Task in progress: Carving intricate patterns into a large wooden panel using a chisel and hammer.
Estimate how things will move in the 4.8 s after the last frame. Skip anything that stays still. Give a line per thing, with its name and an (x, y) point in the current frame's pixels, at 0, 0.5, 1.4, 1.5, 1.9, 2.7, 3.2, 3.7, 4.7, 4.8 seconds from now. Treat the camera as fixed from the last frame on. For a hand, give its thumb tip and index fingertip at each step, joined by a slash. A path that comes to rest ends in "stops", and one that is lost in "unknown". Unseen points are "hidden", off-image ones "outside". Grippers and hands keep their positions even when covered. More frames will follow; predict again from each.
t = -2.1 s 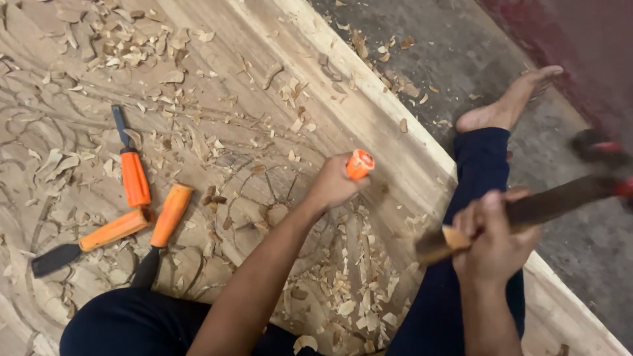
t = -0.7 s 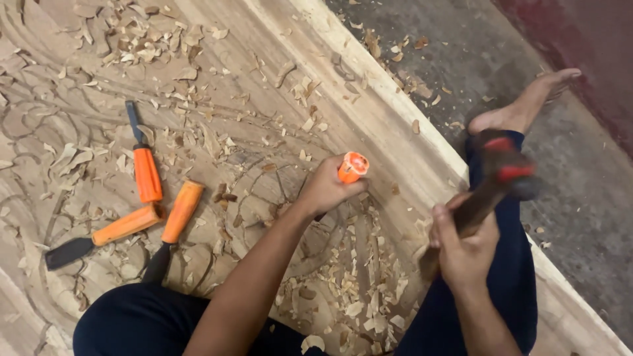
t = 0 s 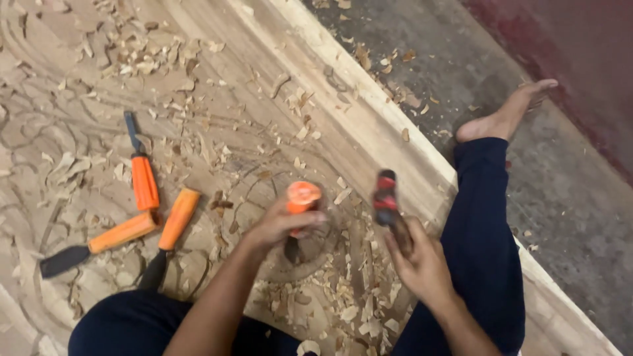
orange-handled wide chisel: (298, 218) (337, 275) (338, 263) (337, 261) (336, 259) (325, 265) (327, 266) (325, 261) (322, 269) (323, 270)
red and black ball-peen hammer: (396, 222) (451, 302) (415, 305) (389, 318) (383, 323) (390, 330) (401, 306) (373, 324) (393, 313) (394, 314)
left hand: (329, 229)/(323, 216) (339, 318)/(361, 301) (340, 300)/(359, 287) (342, 300)/(356, 287) (341, 298)/(355, 283) (347, 295)/(348, 280) (333, 312)/(345, 291) (334, 301)/(344, 284) (344, 292)/(340, 291) (345, 299)/(341, 293)
right hand: (388, 240)/(397, 224) (432, 309)/(424, 297) (408, 333)/(403, 337) (402, 343)/(399, 331) (403, 334)/(398, 308) (387, 331)/(390, 318) (394, 341)/(400, 334) (390, 337)/(386, 314) (382, 334)/(387, 327) (385, 334)/(391, 327)

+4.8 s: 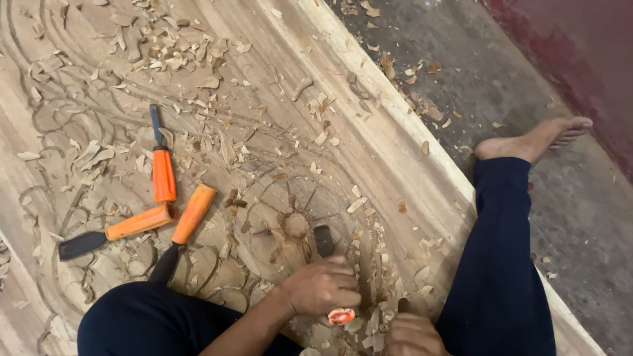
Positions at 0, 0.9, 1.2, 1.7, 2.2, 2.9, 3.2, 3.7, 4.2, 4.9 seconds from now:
orange-handled wide chisel: (332, 275) (331, 265) (329, 265) (290, 226) (363, 216) (369, 207) (366, 203) (361, 203) (365, 233) (362, 225)
red and black ball-peen hammer: (402, 326) (381, 345) (398, 331) (393, 318) (494, 312) (492, 319) (492, 321) (473, 308) (471, 281) (480, 326)
left hand: (352, 306)/(348, 300) (340, 300)/(343, 287) (337, 300)/(339, 286) (307, 225)/(297, 208) (391, 247)/(401, 226) (394, 227)/(404, 207) (392, 223)/(399, 206) (390, 214)/(394, 200) (401, 249)/(398, 239) (394, 234)/(392, 223)
right hand: (391, 346)/(397, 339) (376, 348)/(385, 321) (377, 352)/(387, 326) (392, 331)/(399, 297) (468, 323)/(461, 295) unknown

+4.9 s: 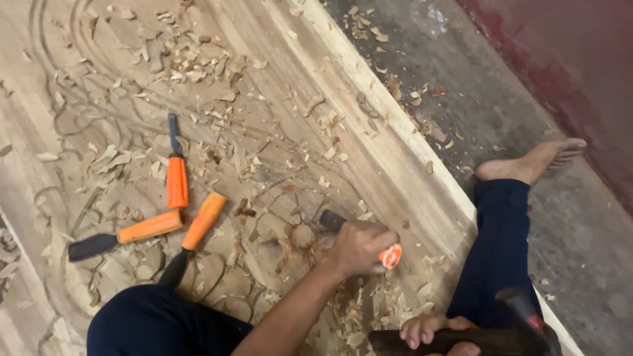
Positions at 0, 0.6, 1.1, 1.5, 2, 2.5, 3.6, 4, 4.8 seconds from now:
orange-handled wide chisel: (361, 238) (362, 238) (360, 230) (354, 261) (359, 250) (356, 239) (294, 188) (337, 182) (340, 179)
red and black ball-peen hammer: (475, 340) (474, 345) (447, 344) (453, 305) (474, 329) (462, 349) (463, 312) (486, 289) (414, 105)
left hand: (392, 248)/(390, 237) (388, 253)/(392, 233) (385, 245)/(389, 225) (383, 274)/(374, 263) (397, 267)/(386, 255) (387, 258)/(380, 243) (313, 170)/(294, 161) (362, 159)/(349, 162) (360, 160)/(351, 161)
right hand: (485, 353)/(461, 331) (453, 341)/(430, 336) (444, 340)/(439, 331) (442, 313)/(428, 303) (468, 336)/(450, 316) (434, 344)/(427, 324) (428, 310)/(433, 304) (454, 282)/(460, 278) (400, 134)/(399, 124)

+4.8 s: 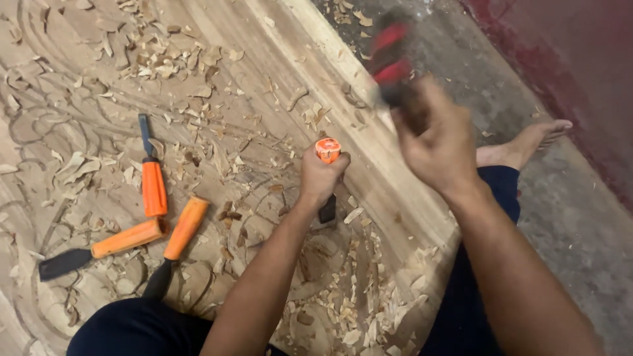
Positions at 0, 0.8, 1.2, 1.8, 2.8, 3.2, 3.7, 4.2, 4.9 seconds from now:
orange-handled wide chisel: (327, 176) (319, 217) (308, 192) (321, 183) (305, 223) (305, 198) (293, 202) (315, 200) (324, 210)
red and black ball-peen hammer: (405, 99) (381, 185) (398, 197) (404, 142) (380, 191) (393, 199) (492, 175) (389, 194) (426, 232)
left hand: (348, 155)/(339, 156) (341, 209)/(333, 201) (326, 177)/(317, 181) (342, 170)/(335, 173) (322, 218)/(317, 211) (323, 189)/(315, 190) (319, 199)/(312, 197) (334, 204)/(328, 201) (345, 203)/(334, 191)
right hand: (391, 129)/(390, 119) (397, 203)/(389, 187) (398, 211)/(400, 198) (392, 146)/(397, 138) (394, 208)/(388, 191) (392, 215)/(394, 199) (443, 179)/(456, 176) (387, 212)/(378, 189) (407, 239)/(412, 222)

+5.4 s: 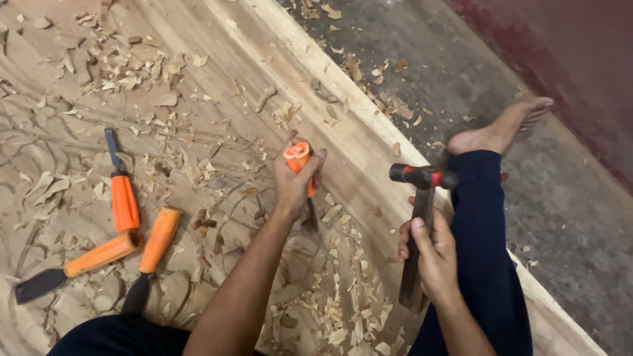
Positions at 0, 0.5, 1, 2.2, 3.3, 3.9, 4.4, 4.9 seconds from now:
orange-handled wide chisel: (305, 180) (301, 182) (305, 176) (263, 198) (250, 179) (250, 180) (253, 182) (268, 185)
red and black ball-peen hammer: (420, 220) (444, 221) (531, 189) (400, 254) (398, 152) (281, 72) (220, 117) (280, 158)
left hand: (323, 154)/(309, 151) (316, 162)/(307, 163) (320, 155)/(316, 154) (281, 193)/(268, 178) (252, 154)/(246, 161) (249, 159)/(242, 162) (254, 161)/(247, 160) (271, 164)/(266, 167)
right hand: (418, 219)/(412, 201) (424, 222)/(430, 198) (567, 158)/(530, 177) (381, 266)/(385, 251) (352, 165)/(359, 163) (234, 88)/(237, 83) (225, 128)/(213, 107) (265, 148)/(269, 144)

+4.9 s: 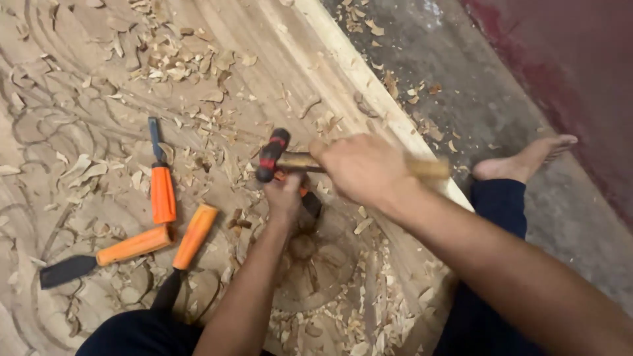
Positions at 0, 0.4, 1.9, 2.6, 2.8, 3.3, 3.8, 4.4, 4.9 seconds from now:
orange-handled wide chisel: (295, 187) (264, 198) (298, 210) (280, 200) (293, 214) (279, 216) (249, 192) (340, 201) (344, 178)
red and black ball-peen hammer: (326, 163) (345, 165) (346, 187) (350, 193) (340, 202) (334, 195) (446, 293) (442, 275) (428, 245)
left hand: (300, 166)/(294, 169) (269, 182)/(259, 179) (310, 200)/(304, 188) (302, 195)/(293, 189) (319, 203)/(309, 188) (293, 210)/(286, 192) (274, 170)/(256, 164) (380, 210)/(385, 187) (380, 177)/(377, 160)
right hand: (313, 152)/(316, 148) (367, 181)/(361, 165) (361, 190)/(348, 180) (379, 207)/(366, 189) (361, 207)/(346, 189) (355, 203)/(331, 186) (421, 315)/(434, 290) (429, 293)/(427, 268) unknown

